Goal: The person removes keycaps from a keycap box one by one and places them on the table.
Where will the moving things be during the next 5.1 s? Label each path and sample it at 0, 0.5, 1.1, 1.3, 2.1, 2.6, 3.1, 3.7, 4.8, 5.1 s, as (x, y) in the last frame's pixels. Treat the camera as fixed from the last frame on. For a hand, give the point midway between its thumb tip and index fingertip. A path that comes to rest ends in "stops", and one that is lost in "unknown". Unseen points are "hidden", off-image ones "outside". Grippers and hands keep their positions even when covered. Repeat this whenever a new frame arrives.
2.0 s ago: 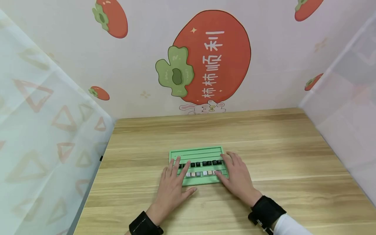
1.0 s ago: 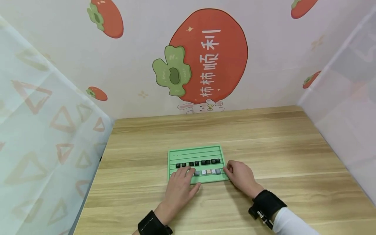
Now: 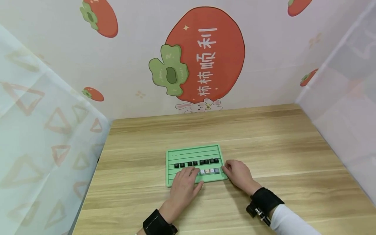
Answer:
left hand: (199, 177) (202, 176) (202, 174) (203, 174) (208, 173) (211, 173) (213, 172) (215, 170) stops

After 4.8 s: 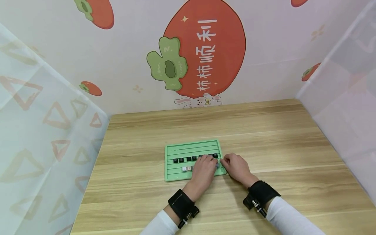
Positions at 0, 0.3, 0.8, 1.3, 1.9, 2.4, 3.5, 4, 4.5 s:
blue-gray keycap: (217, 166) (217, 166) (219, 170) (221, 176) (223, 181) stops
left hand: (214, 165) (215, 167) (216, 170) (218, 177) (219, 182) (219, 183) (217, 178) (213, 170) (210, 164)

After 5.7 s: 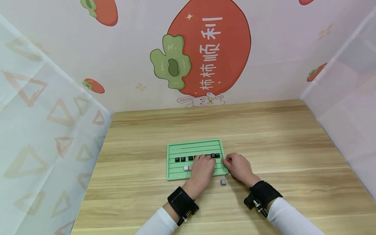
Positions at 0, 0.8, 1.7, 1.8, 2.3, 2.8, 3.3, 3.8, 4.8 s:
white keycap: hidden hidden (213, 166) (213, 166) (214, 170) (217, 174) (219, 178) (220, 181) (219, 183)
left hand: (211, 166) (211, 164) (212, 166) (212, 166) (212, 171) (214, 175) (216, 178) (216, 181) (216, 184)

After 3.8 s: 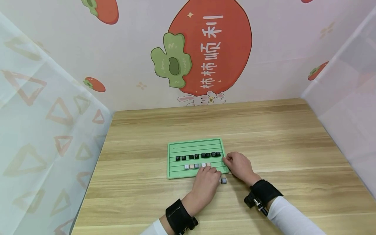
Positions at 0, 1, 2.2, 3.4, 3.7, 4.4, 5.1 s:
left hand: (217, 180) (217, 183) (218, 177) (212, 167) (211, 166) (208, 164) (208, 165)

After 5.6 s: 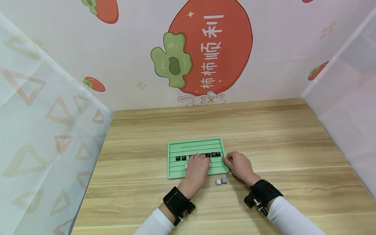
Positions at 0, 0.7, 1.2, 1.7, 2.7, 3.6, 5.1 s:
pale pink keycap: (210, 164) (210, 163) (210, 165) (211, 167) (214, 173) (214, 177) (215, 183)
left hand: (208, 165) (208, 164) (208, 164) (208, 166) (212, 173) (212, 178) (212, 185)

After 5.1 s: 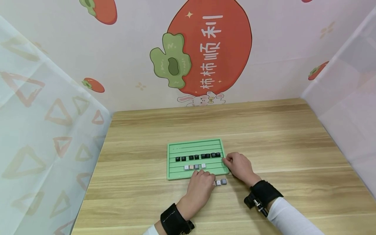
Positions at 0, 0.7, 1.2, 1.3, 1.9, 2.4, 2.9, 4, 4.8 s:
left hand: (212, 186) (212, 185) (214, 182) (214, 182) (211, 175) (209, 171) (206, 168) (203, 165) (203, 166)

